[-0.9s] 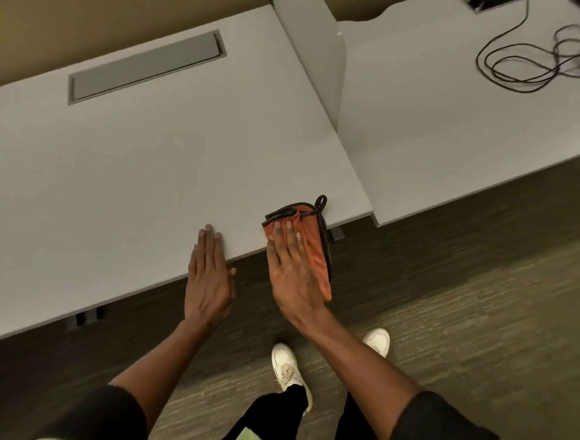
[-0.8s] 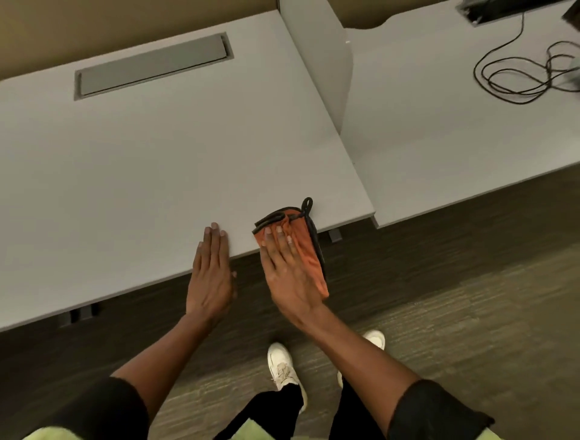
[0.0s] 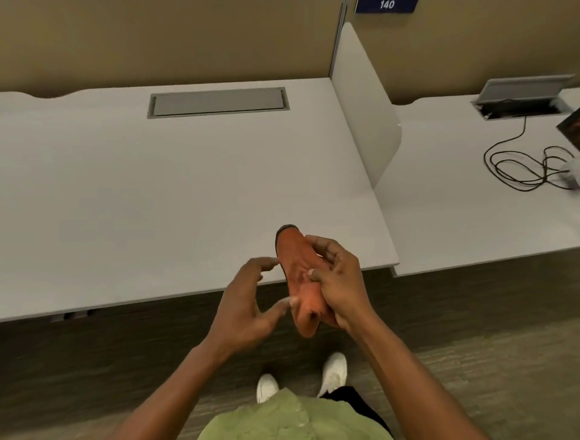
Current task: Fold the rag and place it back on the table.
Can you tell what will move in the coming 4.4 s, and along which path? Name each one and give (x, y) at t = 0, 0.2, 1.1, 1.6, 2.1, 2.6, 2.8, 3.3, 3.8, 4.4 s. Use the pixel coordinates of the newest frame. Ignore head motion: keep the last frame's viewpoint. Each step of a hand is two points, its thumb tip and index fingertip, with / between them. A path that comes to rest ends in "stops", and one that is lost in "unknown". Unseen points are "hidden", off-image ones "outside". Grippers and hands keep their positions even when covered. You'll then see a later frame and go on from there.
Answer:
orange rag with black trim: (302, 277) (300, 251) (266, 228) (188, 201) (165, 173) (178, 144) (177, 142) (130, 118) (91, 105) (118, 132)
left hand: (299, 298)/(281, 261) (326, 300)/(309, 258) (248, 234)/(250, 216) (153, 204)/(160, 196) (109, 170)/(118, 163) (161, 151)/(126, 128) (142, 164)/(126, 132) (97, 124)/(83, 118) (55, 102)/(48, 103) (95, 124)/(83, 109)
right hand: (308, 269)/(310, 235) (305, 245)/(309, 223) (287, 228)/(283, 206) (217, 168)/(209, 158) (195, 138)/(192, 133) (214, 115)/(211, 110) (205, 105)/(204, 101) (161, 105)/(164, 95) (121, 87)/(123, 88) (145, 114)/(148, 112)

